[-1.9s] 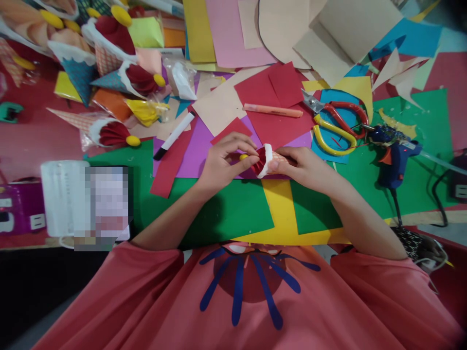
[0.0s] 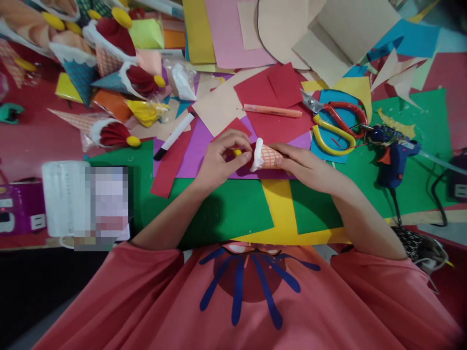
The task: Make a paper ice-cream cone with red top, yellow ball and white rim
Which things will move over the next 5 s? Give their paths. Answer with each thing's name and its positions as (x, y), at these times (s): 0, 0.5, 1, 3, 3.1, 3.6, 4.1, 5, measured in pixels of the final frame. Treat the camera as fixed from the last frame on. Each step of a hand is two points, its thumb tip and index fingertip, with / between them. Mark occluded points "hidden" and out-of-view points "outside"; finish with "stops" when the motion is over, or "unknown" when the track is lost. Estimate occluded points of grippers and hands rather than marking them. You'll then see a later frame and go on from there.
left hand: (256, 152)/(250, 154) (256, 153)/(253, 154) (255, 153)/(255, 151) (256, 153)/(253, 151) (256, 152)/(253, 151) (258, 158)/(254, 156) stops

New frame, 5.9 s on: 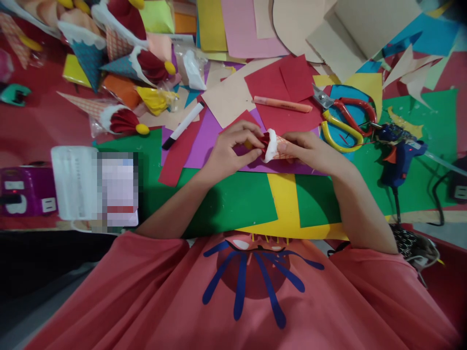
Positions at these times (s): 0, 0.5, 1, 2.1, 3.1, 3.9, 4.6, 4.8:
left hand: (265, 150)/(262, 150) (259, 141)/(257, 132) (265, 149)/(259, 147) (261, 152)/(258, 150) (264, 144)/(256, 143) (264, 141)/(254, 144) (265, 150)/(259, 147) (268, 152)/(263, 150)
right hand: (272, 144)/(280, 156) (273, 147)/(270, 145) (270, 156)/(274, 160) (267, 148)/(279, 159) (271, 146)/(275, 151) (270, 148)/(274, 153) (267, 158)/(270, 155) (266, 155)/(273, 157)

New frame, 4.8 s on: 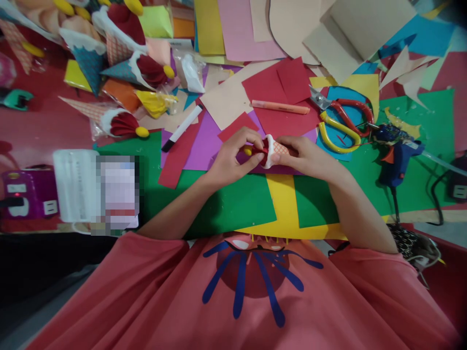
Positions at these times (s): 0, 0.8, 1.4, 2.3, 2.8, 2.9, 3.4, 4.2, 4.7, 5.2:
left hand: (266, 154)/(261, 151) (265, 152)/(260, 149) (265, 151)/(259, 148) (264, 152)/(263, 152) (265, 154)/(264, 155) (265, 154)/(264, 154) (265, 154)/(265, 154) (260, 147)/(261, 141) (261, 145)/(258, 146) (265, 151)/(261, 151)
right hand: (264, 156)/(272, 158) (264, 153)/(274, 158) (267, 154)/(273, 157) (266, 154)/(274, 157) (264, 155)/(279, 160) (264, 154)/(279, 160) (265, 153)/(280, 160) (271, 151)/(268, 149) (268, 159)/(265, 138) (260, 162)/(271, 154)

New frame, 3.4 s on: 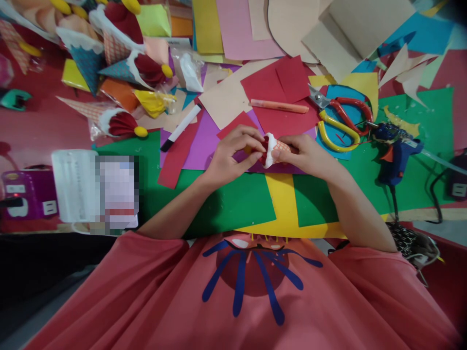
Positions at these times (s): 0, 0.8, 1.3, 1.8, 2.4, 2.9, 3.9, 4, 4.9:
paper ice-cream cone with red top, yellow ball and white rim: (271, 150) (269, 145) (266, 150) (269, 153) (269, 153) (268, 153) (264, 149) (262, 147) (259, 142)
left hand: (264, 153)/(264, 153) (259, 146)/(260, 140) (260, 145)/(257, 145) (264, 150)/(260, 150) (263, 150)/(260, 150) (262, 150)/(260, 149) (258, 142)/(255, 143) (256, 139)/(253, 140) (249, 143)/(253, 131)
right hand: (264, 152)/(279, 159) (270, 150)/(267, 148) (267, 158)/(264, 138) (259, 161)/(270, 153) (258, 159)/(276, 160) (260, 157)/(279, 160) (265, 158)/(262, 155) (266, 158)/(256, 149) (256, 162)/(261, 150)

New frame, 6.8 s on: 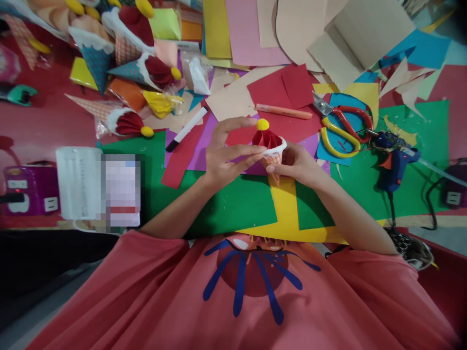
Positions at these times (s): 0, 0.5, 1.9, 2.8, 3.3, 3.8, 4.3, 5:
left hand: (259, 156)/(265, 149) (260, 155)/(267, 147) (262, 157)/(266, 152) (262, 159)/(265, 153) (261, 162)/(266, 150) (261, 163)/(265, 150) (260, 166)/(271, 147) (253, 171)/(273, 146)
right hand: (263, 171)/(261, 154) (262, 174)/(265, 154) (260, 176)/(267, 156) (261, 173)/(264, 157) (258, 172)/(263, 147) (258, 171)/(264, 145) (260, 167)/(268, 145) (259, 166)/(275, 146)

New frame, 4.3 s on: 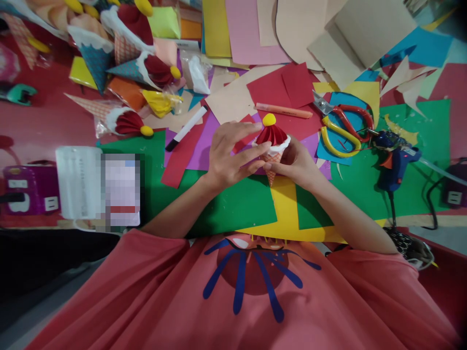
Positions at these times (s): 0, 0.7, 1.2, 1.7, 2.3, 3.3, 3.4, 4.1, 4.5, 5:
paper ice-cream cone with red top, yellow ball and white rim: (271, 148) (272, 147) (270, 142) (271, 137) (271, 140) (276, 143) (275, 144) (274, 145) (276, 141) (276, 138)
left hand: (260, 166)/(271, 147) (252, 171)/(273, 145) (253, 165)/(273, 139) (252, 169)/(271, 136) (254, 167)/(268, 137) (255, 172)/(274, 142) (257, 174)/(279, 146) (261, 171)/(278, 141) (246, 171)/(266, 134) (247, 157)/(259, 117)
right hand: (260, 167)/(268, 144) (259, 166)/(275, 145) (265, 159)/(272, 142) (265, 159)/(275, 140) (262, 159)/(271, 138) (259, 166)/(263, 148) (259, 166)/(263, 147) (259, 166)/(262, 144) (262, 163)/(263, 146) (269, 158)/(264, 150)

